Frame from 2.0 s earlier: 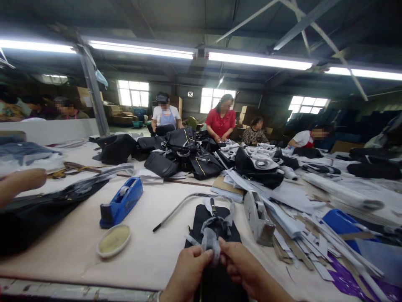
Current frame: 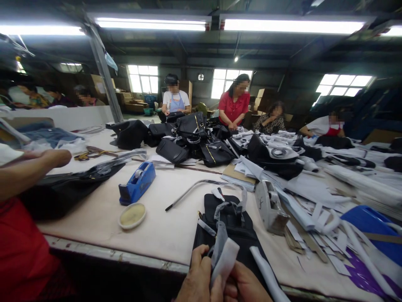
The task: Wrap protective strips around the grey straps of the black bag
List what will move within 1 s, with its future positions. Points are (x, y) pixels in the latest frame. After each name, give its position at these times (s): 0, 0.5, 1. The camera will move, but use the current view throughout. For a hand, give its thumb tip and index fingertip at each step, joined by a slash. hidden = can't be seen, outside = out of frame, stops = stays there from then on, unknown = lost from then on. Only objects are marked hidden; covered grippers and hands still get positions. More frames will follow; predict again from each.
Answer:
white protective strip: (225, 263) (227, 268) (230, 275)

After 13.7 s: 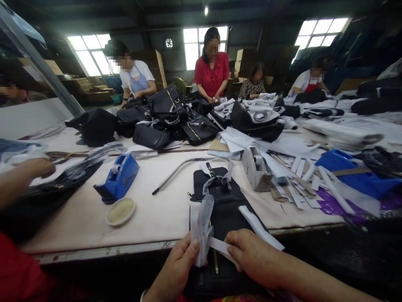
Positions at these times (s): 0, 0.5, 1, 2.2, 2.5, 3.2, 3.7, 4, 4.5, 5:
black bag with grey straps: (217, 226) (210, 207) (210, 210) (210, 220) (207, 220) (207, 208) (205, 212) (205, 211) (208, 214) (209, 224)
white protective strip: (212, 245) (203, 223) (210, 232) (209, 240) (205, 240) (197, 242) (202, 248) (205, 251) (205, 252) (204, 254)
right hand: (229, 248)/(229, 260) (199, 244)/(197, 245) unknown

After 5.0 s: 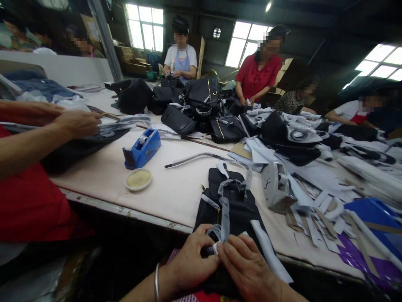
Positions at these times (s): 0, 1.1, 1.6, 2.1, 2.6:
white protective strip: (217, 248) hidden hidden (228, 241) (227, 239)
right hand: (230, 264)/(217, 250) (295, 190)/(294, 194) (271, 218)/(270, 225) (221, 243)/(227, 265) (219, 244)/(225, 263)

